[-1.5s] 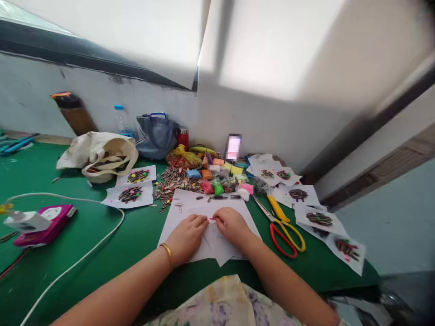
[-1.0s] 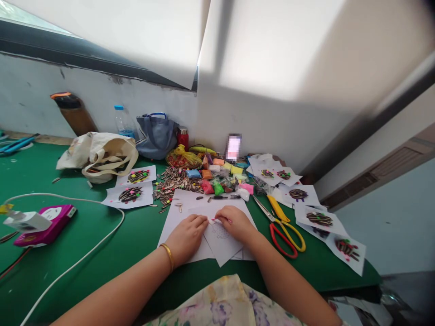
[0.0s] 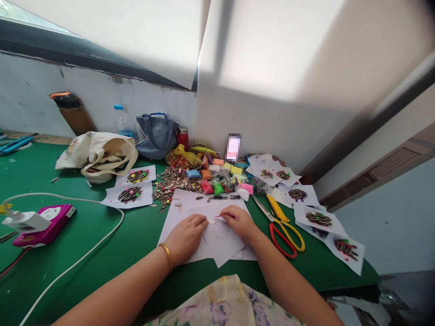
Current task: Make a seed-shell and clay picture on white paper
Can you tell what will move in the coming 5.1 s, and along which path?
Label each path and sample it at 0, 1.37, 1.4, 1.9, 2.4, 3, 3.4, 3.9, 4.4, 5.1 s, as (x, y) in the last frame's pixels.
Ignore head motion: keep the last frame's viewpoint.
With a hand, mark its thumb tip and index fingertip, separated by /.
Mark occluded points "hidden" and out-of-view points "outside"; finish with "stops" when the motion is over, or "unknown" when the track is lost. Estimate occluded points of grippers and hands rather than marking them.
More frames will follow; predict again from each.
left hand: (199, 232)/(210, 224) (199, 232)/(210, 224) (199, 232)/(210, 224) (199, 232)/(210, 224) (199, 232)/(210, 223) (199, 231)/(210, 223) (200, 230)/(210, 222) (205, 224)/(203, 225) (204, 221)/(200, 223) (204, 219)/(199, 223)
right hand: (224, 215)/(219, 217) (220, 219)/(215, 221) (220, 219)/(215, 221) (219, 219)/(214, 221) (219, 219)/(214, 221) (218, 218)/(213, 218) (220, 216)/(214, 216) (214, 223)/(212, 224) (225, 211)/(222, 209) (237, 210)/(226, 201)

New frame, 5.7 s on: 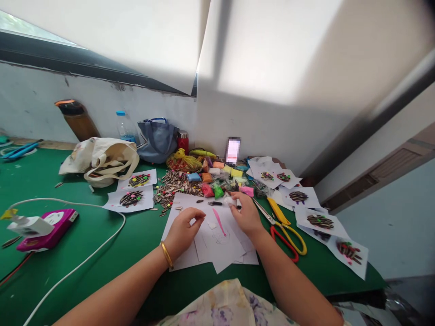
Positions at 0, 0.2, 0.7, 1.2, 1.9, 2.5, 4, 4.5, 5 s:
pink sculpting tool: (220, 222) hidden hidden hidden (218, 217) (225, 210) hidden (236, 214) (236, 214)
small white paper with outline drawing: (220, 243) (220, 243) (220, 243) (220, 243) (220, 243) (220, 243) (214, 208) (215, 201) (216, 201)
white clay in plastic wrap: (229, 200) (216, 213) (214, 213) (218, 213) (236, 206) (247, 201) stops
small white clay piece: (212, 225) (212, 225) (212, 225) (212, 225) (212, 225) (212, 225) (203, 213) (205, 214) (207, 213)
left hand: (203, 217)/(204, 217) (208, 212)/(207, 213) (208, 211)/(209, 213) (210, 219)/(217, 213) (205, 222)/(209, 215) (204, 222)/(207, 218) (200, 206)/(201, 212) (206, 210)/(207, 211) unknown
right hand: (233, 205)/(232, 199) (219, 217)/(218, 210) (217, 218)/(216, 213) (220, 216)/(218, 210) (220, 221)/(223, 221) (232, 210)/(234, 211) (225, 210)/(222, 214) (213, 212)/(209, 210) (213, 215)/(208, 213)

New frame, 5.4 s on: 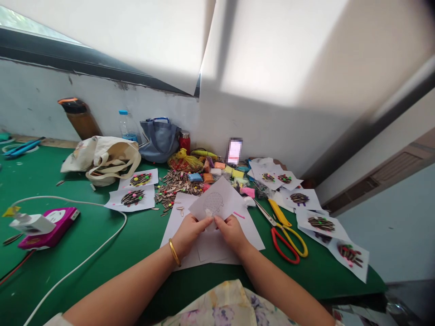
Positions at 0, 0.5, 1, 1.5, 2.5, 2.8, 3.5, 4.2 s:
left hand: (215, 217)/(215, 213) (214, 217)/(214, 209) (212, 215)/(213, 208) (210, 214)/(209, 203) (208, 212)/(209, 203) (210, 214)/(210, 204) (211, 214)/(211, 215) (214, 218)/(211, 216)

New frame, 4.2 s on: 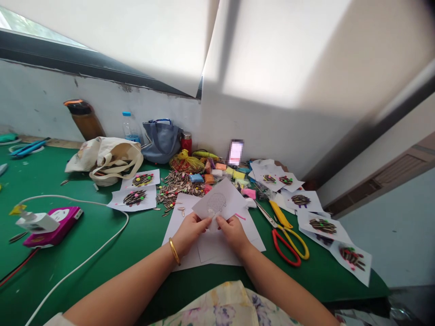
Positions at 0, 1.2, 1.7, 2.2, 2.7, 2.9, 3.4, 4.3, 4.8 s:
pink sculpting tool: (240, 216) hidden (229, 209) (226, 218) (230, 232) (228, 236) (227, 235) (224, 234) (222, 231)
small white paper with outline drawing: (219, 203) (214, 213) (209, 217) (210, 216) (205, 215) stops
small white clay piece: (211, 214) (214, 225) stops
left hand: (215, 218)/(213, 217) (202, 204)/(204, 204) (204, 218)/(196, 198) (209, 247)/(215, 240) (215, 254)/(217, 233) stops
right hand: (217, 217)/(217, 227) (218, 224)/(211, 220) (235, 211)/(234, 213) (231, 221)/(226, 215) (226, 229)/(225, 230) (226, 234)/(224, 238) (225, 234)/(223, 238) (223, 231)/(220, 234) (222, 229)/(219, 231)

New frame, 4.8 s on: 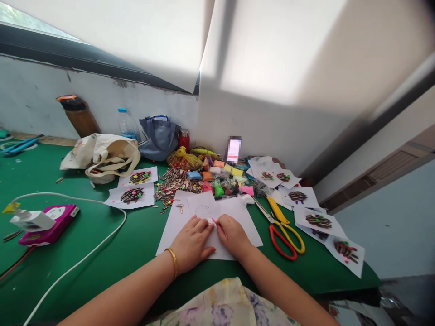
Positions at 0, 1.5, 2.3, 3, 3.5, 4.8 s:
left hand: (213, 249)/(216, 227) (216, 246)/(217, 225) (216, 241)/(213, 224) (214, 240)/(212, 233) stops
right hand: (219, 225)/(216, 227) (224, 229)/(221, 231) (224, 227)/(221, 227) (223, 229)/(219, 230) (224, 230)/(219, 230) (227, 231)/(222, 232)

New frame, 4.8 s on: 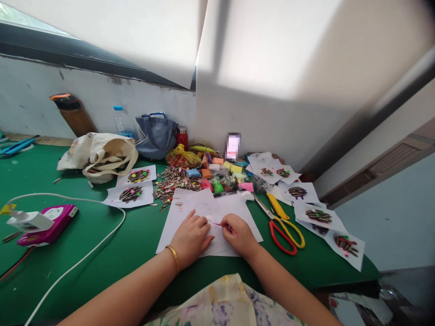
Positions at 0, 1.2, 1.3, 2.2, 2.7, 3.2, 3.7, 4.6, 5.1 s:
pink sculpting tool: (226, 227) (222, 227) (222, 227) (222, 226) (231, 219) (231, 225) stops
small white paper with outline drawing: (202, 208) (202, 208) (202, 208) (202, 208) (207, 210) (208, 209) (221, 192) (229, 195) (219, 202)
small white clay piece: (209, 219) (209, 219) (209, 219) (209, 219) (210, 220) (210, 220) (211, 197) (216, 199) (208, 206)
left hand: (212, 237)/(211, 232) (212, 237)/(211, 232) (212, 237)/(211, 232) (212, 238)/(211, 232) (209, 233)/(208, 234) (208, 233)/(208, 236) (203, 197)/(199, 195) (207, 206)/(204, 211) (201, 202)/(201, 206)
right hand: (226, 228)/(221, 229) (226, 229)/(220, 230) (226, 229)/(220, 230) (225, 227)/(220, 228) (238, 217)/(227, 209) (216, 203)/(215, 198) (228, 197)/(230, 199) (226, 201)/(225, 202) (217, 207)/(217, 209)

